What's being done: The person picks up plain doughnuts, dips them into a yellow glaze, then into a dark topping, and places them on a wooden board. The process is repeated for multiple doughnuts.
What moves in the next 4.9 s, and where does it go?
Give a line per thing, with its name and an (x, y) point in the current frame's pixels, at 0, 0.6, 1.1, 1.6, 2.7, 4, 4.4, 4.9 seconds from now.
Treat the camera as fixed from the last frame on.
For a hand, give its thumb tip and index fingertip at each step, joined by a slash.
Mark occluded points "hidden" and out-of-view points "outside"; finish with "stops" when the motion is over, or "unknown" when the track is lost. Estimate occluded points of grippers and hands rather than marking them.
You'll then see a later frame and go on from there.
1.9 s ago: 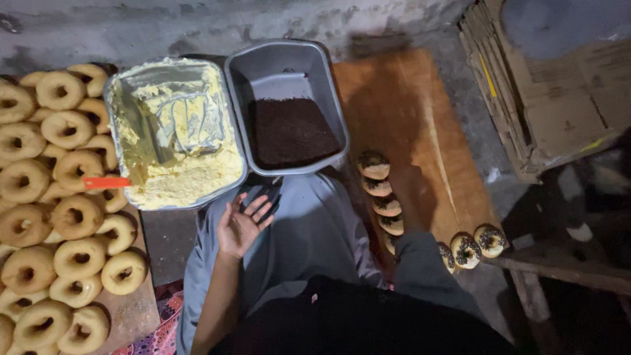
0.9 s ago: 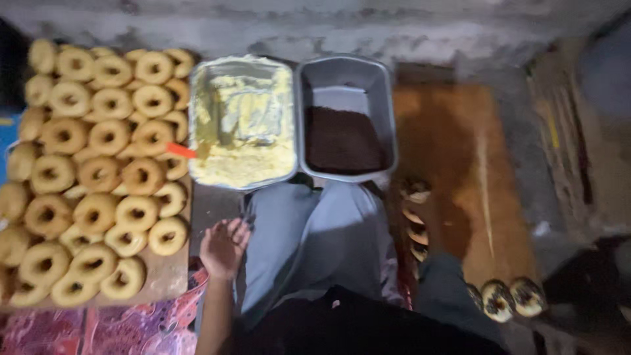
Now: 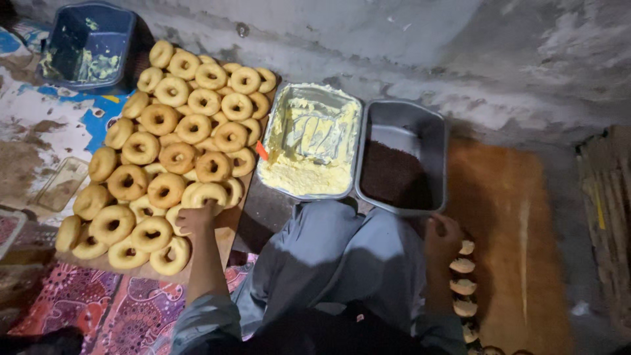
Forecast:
pale ring doughnut: (210, 197) (306, 232) (275, 228) (267, 212) (324, 211) (333, 231) (371, 244) (384, 181)
golden ring doughnut: (193, 195) (344, 222) (314, 200) (275, 204) (344, 210) (454, 227) stops
left hand: (210, 201)/(175, 214) (309, 234)/(298, 223) (255, 224)/(271, 216) (251, 205)/(272, 196) (302, 205)/(323, 200) (310, 222)/(331, 219) (357, 220)/(374, 230) (320, 215)/(333, 215)
right hand: (431, 219)/(435, 214) (344, 219)/(339, 213) (313, 205)/(322, 189) (287, 207)/(276, 194) (355, 221)/(352, 196) (483, 238)/(488, 235) (390, 238)/(380, 230) (383, 187)/(383, 180)

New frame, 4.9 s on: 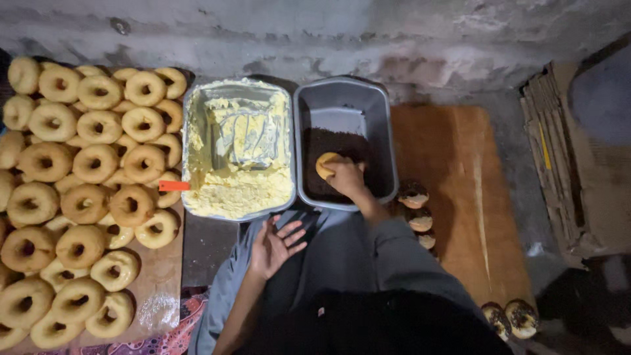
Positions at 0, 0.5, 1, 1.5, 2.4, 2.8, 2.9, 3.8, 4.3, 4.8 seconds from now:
pale ring doughnut: (330, 166) (420, 171) (410, 179) stops
browned ring doughnut: (131, 205) (131, 205) (131, 205) (131, 205) (144, 207) (222, 247) (221, 251) (194, 214) (200, 238) (266, 209)
pale ring doughnut: (157, 229) (157, 229) (157, 229) (157, 229) (161, 222) (221, 255) (219, 259) (218, 232) (215, 241) (257, 240)
left hand: (265, 224)/(279, 219) (259, 221)/(277, 216) (259, 220)/(278, 215) (158, 265)/(174, 257) (157, 208)/(116, 232) (233, 249)/(213, 249) (231, 254)/(217, 250) (186, 237)/(209, 221) (193, 238)/(213, 221) (227, 239)/(248, 223)
right hand: (331, 171)/(330, 162) (432, 175)/(430, 168) (427, 175)/(439, 168) (394, 179)/(406, 164) (377, 198)/(388, 191) (262, 238)/(262, 225) (263, 235)/(262, 226) (220, 222)/(209, 211) (226, 239)/(217, 227) (260, 227)/(260, 205)

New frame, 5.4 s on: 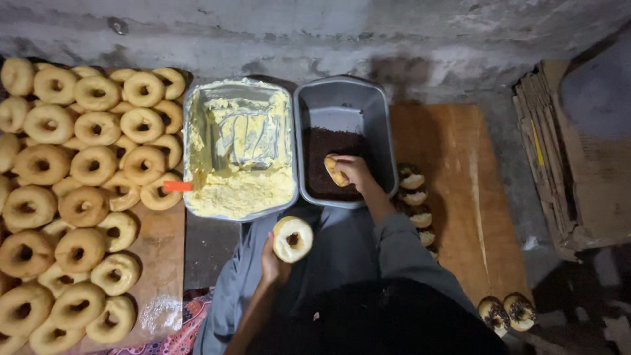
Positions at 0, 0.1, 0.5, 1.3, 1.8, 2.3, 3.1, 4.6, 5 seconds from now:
browned ring doughnut: (336, 170) (336, 168) (391, 174) (416, 156) (408, 162) stops
pale ring doughnut: (292, 239) (289, 237) (284, 233) (298, 234) (347, 161) (371, 179) (403, 145) stops
golden ring doughnut: (24, 310) (24, 310) hidden hidden hidden hidden hidden (156, 236) (240, 243)
golden ring doughnut: (78, 305) (78, 305) (78, 305) (78, 305) (78, 305) (78, 305) (78, 305) (148, 231) (238, 249)
left hand: (267, 234)/(287, 225) (265, 233)/(286, 225) (259, 228)/(279, 221) (280, 220)/(304, 222) (283, 214)/(300, 212) (280, 216)/(298, 214) (278, 206)/(303, 204) (176, 234)/(146, 247) (218, 240)/(228, 233)
right hand: (336, 167)/(335, 160) (336, 173)/(335, 164) (416, 169)/(406, 164) (412, 164)/(405, 161) (347, 156)/(345, 150) (390, 169)/(381, 166) (421, 140)/(421, 137) (308, 223)/(309, 208) (265, 241)/(269, 226)

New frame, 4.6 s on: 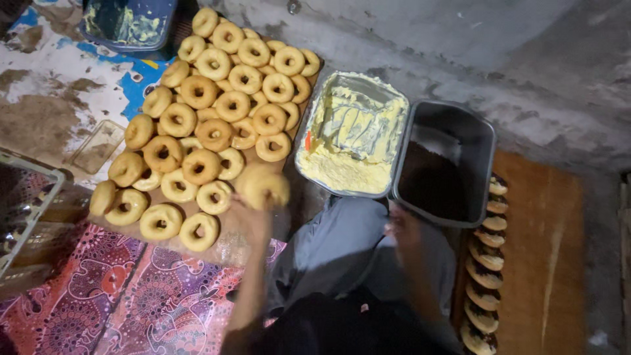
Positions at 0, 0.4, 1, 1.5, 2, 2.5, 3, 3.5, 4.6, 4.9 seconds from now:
golden ring doughnut: (268, 189) (336, 221) (314, 201) (341, 170) (356, 195) (427, 198) (497, 201) (495, 181) (497, 175) (497, 175)
golden ring doughnut: (252, 184) (321, 228) (305, 210) (317, 207) (339, 212) (368, 229) (363, 221) (372, 220) (444, 197) (509, 195)
left hand: (271, 197)/(243, 198) (307, 214)/(314, 212) (289, 197)/(309, 193) (297, 201)/(314, 194) (312, 198)/(333, 193) (341, 213)/(362, 212) (332, 210)/(353, 208) (336, 209)/(357, 208) (359, 215)/(375, 218) (355, 210)/(373, 214)
right hand: (388, 231)/(393, 217) (343, 231)/(351, 219) (325, 204)/(320, 191) (333, 187)/(330, 175) (353, 223)/(349, 203) (422, 203)/(423, 192) (510, 216)/(507, 206) (511, 179)/(514, 176) (441, 204)/(436, 194) (525, 202)/(520, 196)

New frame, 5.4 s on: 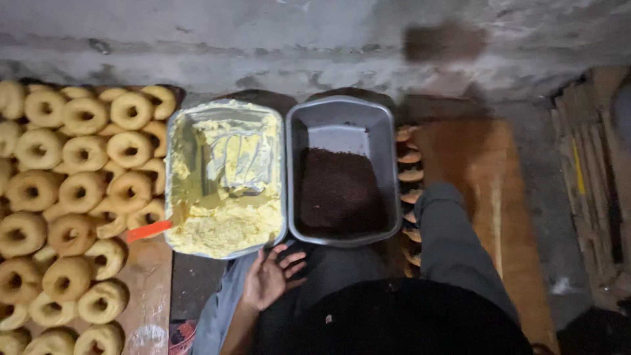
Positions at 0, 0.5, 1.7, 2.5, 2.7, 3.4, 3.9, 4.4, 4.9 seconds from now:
pale ring doughnut: (99, 343) (99, 343) (195, 284) (210, 263) (205, 264) (234, 262) (265, 258) (282, 262) (259, 255)
pale ring doughnut: outside outside (245, 255) (220, 211) (200, 261) (234, 258) (308, 216) (351, 216) (487, 346)
left hand: (259, 251)/(284, 248) (165, 285)/(184, 277) (177, 295)/(176, 290) (168, 280)/(188, 260) (170, 277)/(191, 258) (205, 274)/(223, 256) (236, 267)/(256, 252) (259, 263)/(276, 254) (243, 262)/(264, 247)
right hand: (428, 124)/(432, 124) (364, 203)/(365, 208) (224, 280)/(225, 261) (203, 242)/(196, 230) (199, 273)/(189, 260) (243, 285)/(232, 269) (312, 230)/(307, 207) (365, 216)/(358, 206) outside/(502, 344)

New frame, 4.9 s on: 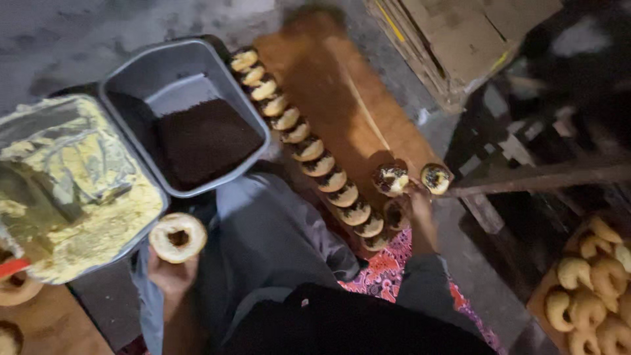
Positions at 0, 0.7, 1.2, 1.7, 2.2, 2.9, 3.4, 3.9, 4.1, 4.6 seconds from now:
pale ring doughnut: (177, 238) (230, 243) (209, 156) (296, 153) (380, 178) (373, 186) stops
pale ring doughnut: (390, 178) (390, 204) (390, 204) (390, 204) (390, 204) (390, 204) hidden hidden hidden hidden
pale ring doughnut: outside outside outside outside outside outside outside outside outside (108, 309)
browned ring doughnut: outside outside outside outside outside outside outside outside outside (134, 249)
left hand: (149, 246)/(165, 223) (204, 234)/(222, 224) (170, 234)/(189, 222) (157, 238)/(180, 222) (141, 250)/(170, 231) outside/(93, 342) outside outside outside (105, 309)/(96, 310)
right hand: (404, 183)/(403, 172) (317, 189)/(316, 183) (199, 152)/(198, 147) (313, 141)/(301, 140) (396, 171)/(394, 164) (376, 201)/(386, 160) (348, 188)/(364, 159) (297, 160)/(310, 147) (264, 167)/(267, 154) (140, 260)/(133, 245)

